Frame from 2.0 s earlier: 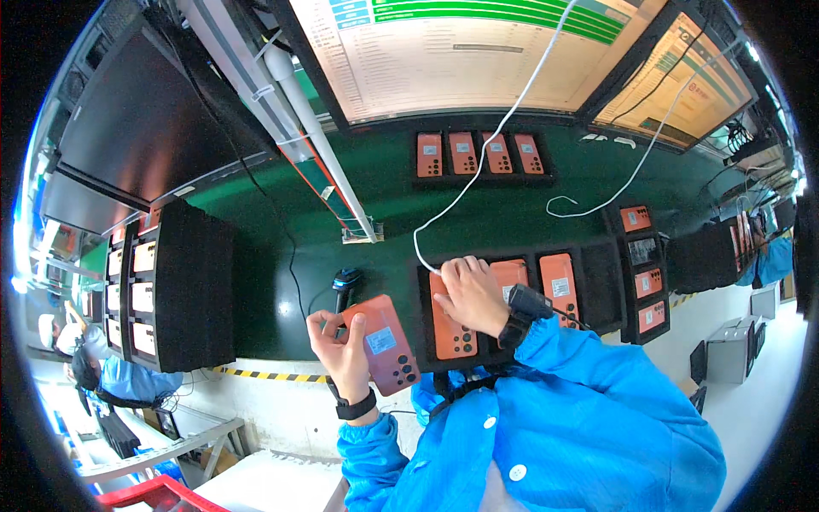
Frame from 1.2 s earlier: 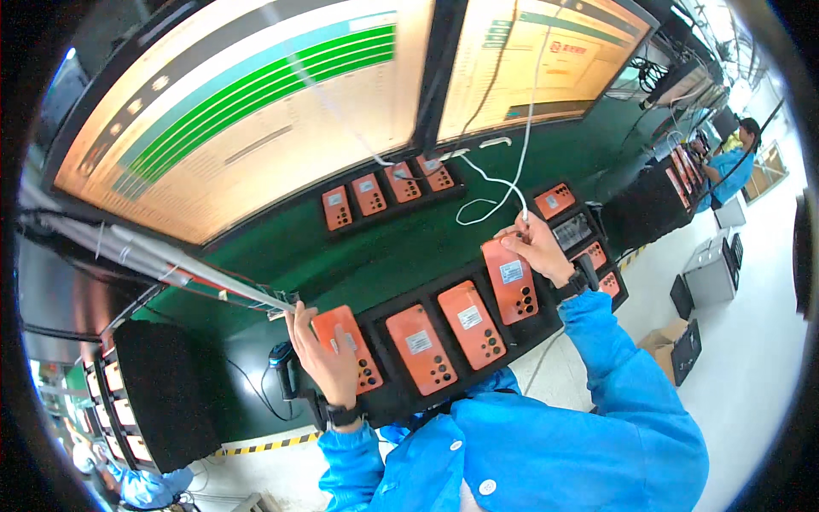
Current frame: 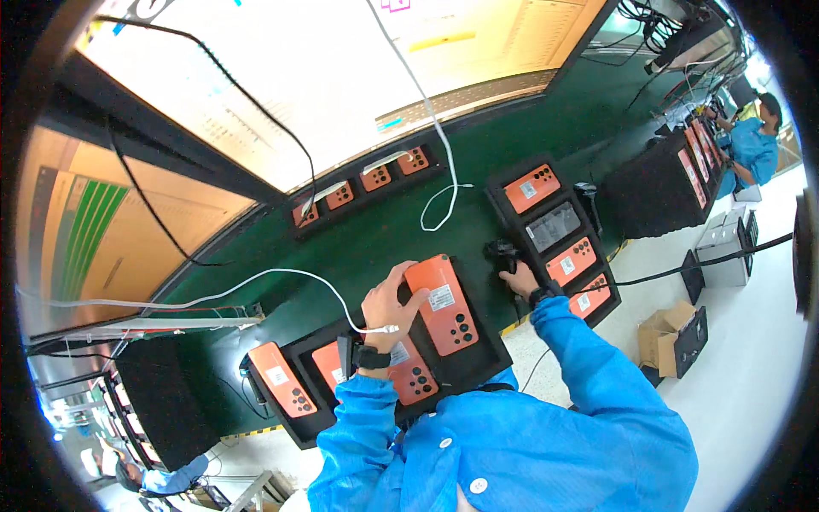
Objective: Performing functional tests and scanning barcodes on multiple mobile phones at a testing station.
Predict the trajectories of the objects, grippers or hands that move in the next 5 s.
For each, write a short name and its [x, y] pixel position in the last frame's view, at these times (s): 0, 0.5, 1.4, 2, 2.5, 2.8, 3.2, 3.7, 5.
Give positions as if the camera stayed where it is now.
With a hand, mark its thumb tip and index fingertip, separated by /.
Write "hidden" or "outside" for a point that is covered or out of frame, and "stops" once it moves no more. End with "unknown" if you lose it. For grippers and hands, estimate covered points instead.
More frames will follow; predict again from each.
orange phone with label: [443, 303] [451, 299] [449, 309] [443, 305] [447, 306] [439, 295] [441, 285] stops
white USB cable: [218, 296] [234, 259] [284, 279] [182, 296] [197, 263] [188, 267] [230, 260] [314, 189] [218, 229]
white USB cable: [443, 137] [443, 137] [499, 151] [379, 161] [377, 182] [384, 180] [345, 232] stops
black barcode scanner: [504, 260] [482, 317] [491, 262] stops
black and blue barcode scanner: [250, 376] [250, 376] [250, 376] [250, 376] [250, 376] [250, 376] [250, 376] [249, 371] [325, 416]
left hand: [423, 294]/[409, 264] [429, 286]/[417, 257] [429, 300]/[415, 272] [427, 297]/[412, 268] [432, 298]/[418, 267] [429, 301]/[405, 273] [287, 399]/[283, 391] [265, 371]/[244, 368] [351, 428]/[343, 425]
right hand: [500, 273]/[510, 260] [482, 346]/[483, 340] [464, 196]/[465, 185] [416, 250]/[419, 250] [423, 261]/[427, 257] [418, 252]/[419, 244] [364, 320]/[369, 303] [368, 296]/[372, 293] [347, 361]/[345, 348]

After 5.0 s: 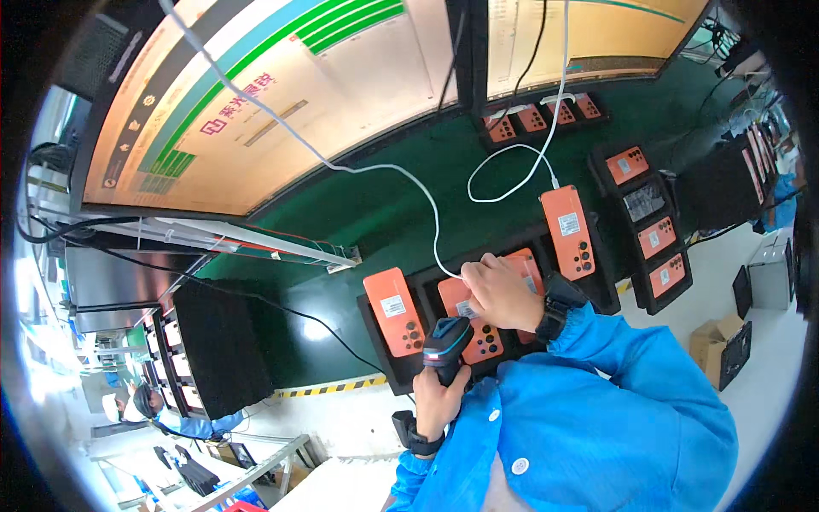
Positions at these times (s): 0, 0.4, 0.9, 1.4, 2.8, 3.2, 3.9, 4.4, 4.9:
orange phone with label: [470, 319] [470, 319] [470, 319] [481, 335] [467, 301] [467, 301] hidden hidden hidden
white USB cable: [328, 164] [382, 143] [397, 131] [400, 148] [419, 148] [419, 148] hidden hidden hidden
black and blue barcode scanner: [447, 348] [334, 328] [346, 312] [346, 312] [346, 312] hidden hidden hidden hidden
left hand: [464, 368]/[452, 365] [358, 334]/[343, 335] [347, 304]/[324, 297] [474, 332]/[467, 319] [454, 385]/[459, 359] [625, 509]/[658, 489] unknown
right hand: [473, 295]/[476, 279] [476, 307]/[484, 286] [471, 286]/[478, 274] [475, 301]/[469, 302] [573, 332]/[581, 314] [615, 394]/[618, 384] [711, 369]/[709, 365] [681, 413]/[677, 415] [749, 299]/[746, 298]

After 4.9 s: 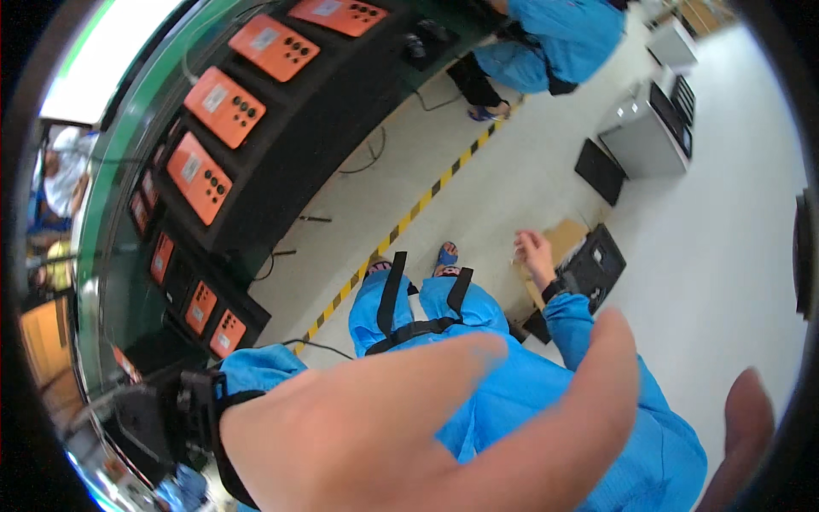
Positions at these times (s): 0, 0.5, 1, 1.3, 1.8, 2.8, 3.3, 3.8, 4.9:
orange phone with label: [225, 106] [225, 106] [225, 106] [225, 106] [225, 106] [225, 106] [225, 106] [225, 106] [237, 119]
orange phone with label: [274, 47] [274, 47] [274, 47] [274, 47] [274, 47] [274, 47] [274, 47] [274, 47] [291, 73]
white USB cable: [188, 58] [188, 58] [188, 58] [188, 58] [188, 58] [188, 58] [188, 58] [188, 58] [183, 6]
left hand: [572, 456]/[628, 404] [360, 218]/[332, 68] [335, 1]/outside [241, 32]/[202, 9] [171, 114]/[144, 106] [143, 152]/[130, 150] [127, 201]/[120, 195] [102, 218]/[102, 207] [196, 101]/[202, 111]
right hand: [521, 237]/[515, 236] [440, 201]/[386, 175] [420, 105]/[413, 77] outside outside outside unknown

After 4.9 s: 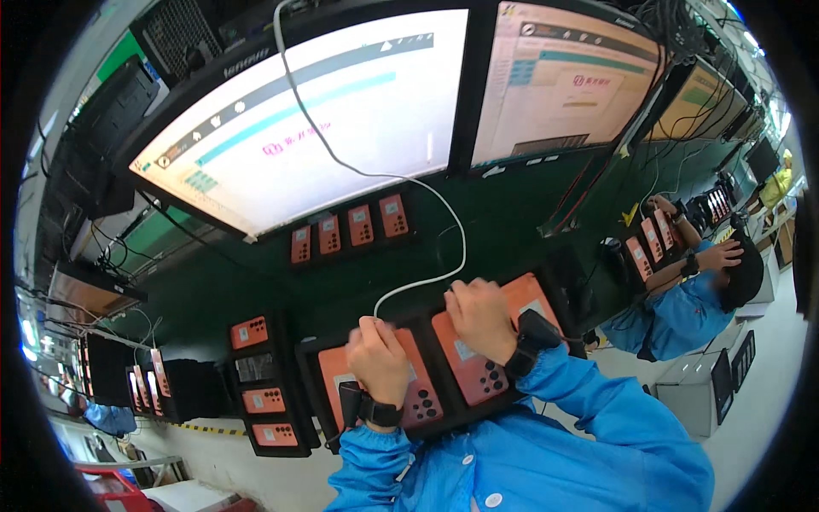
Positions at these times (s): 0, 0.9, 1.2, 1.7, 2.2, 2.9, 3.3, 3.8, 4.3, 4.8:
black foam phone tray: [442, 365] [418, 299] [399, 252] [403, 232] [406, 216] stops
orange phone with label: [339, 384] [330, 317] [327, 269] [342, 247] [355, 228] stops
orange phone with label: [409, 380] [389, 305] [373, 256] [381, 236] [388, 219] stops
orange phone with label: [470, 358] [455, 286] [425, 240] [419, 224] [415, 211] stops
orange phone with label: [531, 307] [514, 261] [474, 222] [465, 209] [457, 199] stops
white USB cable: [403, 178] [383, 219] [404, 245] [394, 215] [388, 220] [447, 230] [422, 227] [435, 211] [413, 213] [391, 215]
orange phone with label: hidden [541, 334] [541, 334] [541, 334] [541, 334] [530, 327] [522, 333] [512, 336] [528, 340] [534, 345]
black barcode scanner: hidden hidden hidden hidden hidden [565, 337] [585, 298] [534, 299] hidden hidden
black USB cable: [443, 234] hidden hidden hidden hidden hidden hidden hidden [575, 256] [581, 262]
left hand: [376, 319]/[375, 323] [308, 345]/[298, 350] [311, 279]/[304, 283] [308, 282]/[312, 291] [313, 364]/[321, 385] [502, 355]/[485, 349] [519, 348]/[502, 338] [497, 320]/[475, 307] [505, 326]/[486, 318] [522, 340]/[504, 332]
right hand: [449, 297]/[457, 298] [549, 269]/[566, 260] [491, 215]/[501, 214] [502, 231]/[508, 226] [559, 305]/[565, 300] [573, 350]/[566, 325] [581, 324]/[580, 300] [524, 301]/[521, 304] [538, 288]/[528, 286] [548, 319]/[541, 313]

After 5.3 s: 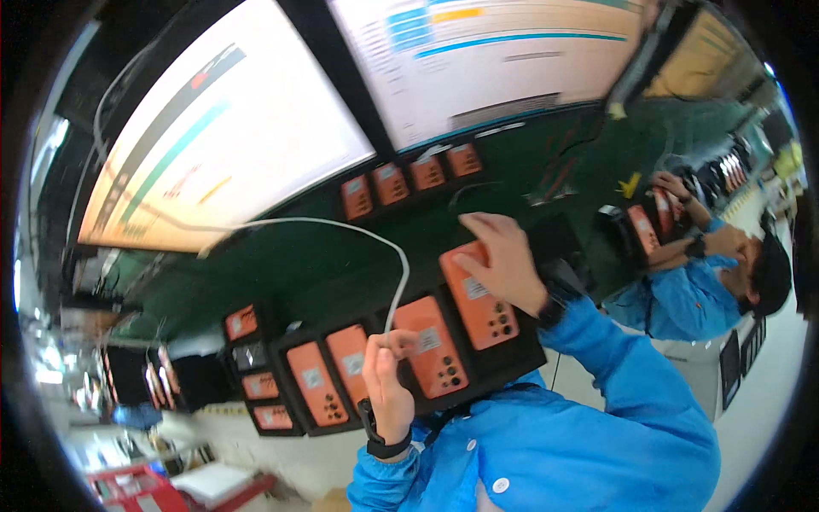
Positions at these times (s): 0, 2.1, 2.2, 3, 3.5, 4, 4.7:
white USB cable: [282, 220] [264, 219] [273, 220] [206, 312] [253, 267] [253, 357] [253, 357]
orange phone with label: [316, 384] [316, 384] [316, 384] [326, 397] [328, 380] [309, 360] [309, 360]
dark handheld barcode scanner: [294, 329] [305, 346] [311, 342] [306, 333] stops
left hand: [382, 348]/[407, 347] [316, 358]/[309, 351] [322, 353]/[314, 346] [314, 405]/[309, 391] [308, 384]/[294, 363] [353, 436]/[350, 424] [333, 476]/[326, 465]
right hand: [466, 244]/[473, 223] [314, 378]/[330, 372] [317, 379]/[332, 372] [292, 391]/[296, 386] [309, 348]/[314, 339] [304, 480]/[285, 453] outside

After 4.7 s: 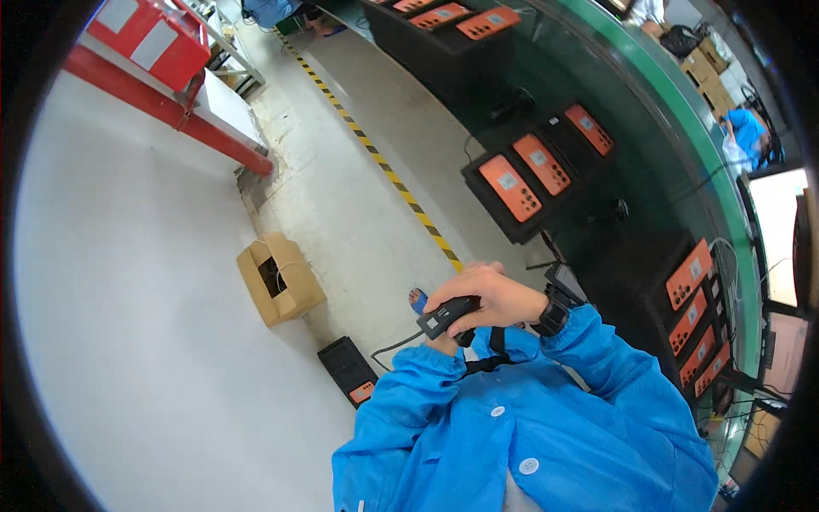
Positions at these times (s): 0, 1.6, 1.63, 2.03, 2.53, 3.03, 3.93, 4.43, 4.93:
orange phone with label: [489, 23] [489, 23] [489, 23] [489, 23] [489, 23] [499, 64] [501, 33] stops
orange phone with label: hidden [431, 6] [431, 6] [431, 6] [431, 6] [428, 29] [424, 5] stops
white USB cable: hidden [538, 4] [538, 4] [538, 4] [538, 4] [553, 8] outside stops
black and blue barcode scanner: hidden [400, 6] [400, 6] [400, 6] [400, 6] [400, 6] [400, 6] [398, 27] outside
left hand: [500, 305]/[509, 290] [359, 41]/[379, 40] [357, 38]/[377, 37] [353, 26]/[375, 28] outside [452, 16]/[451, 17] [433, 5]/[439, 11] [391, 23]/[389, 14] outside
right hand: [454, 333]/[431, 306] [342, 67]/[348, 69] [340, 64]/[347, 65] [344, 45]/[352, 47] [451, 19]/[463, 22] [524, 36]/[537, 55] [458, 13]/[464, 20] [467, 24]/[465, 37] [449, 25]/[461, 18]

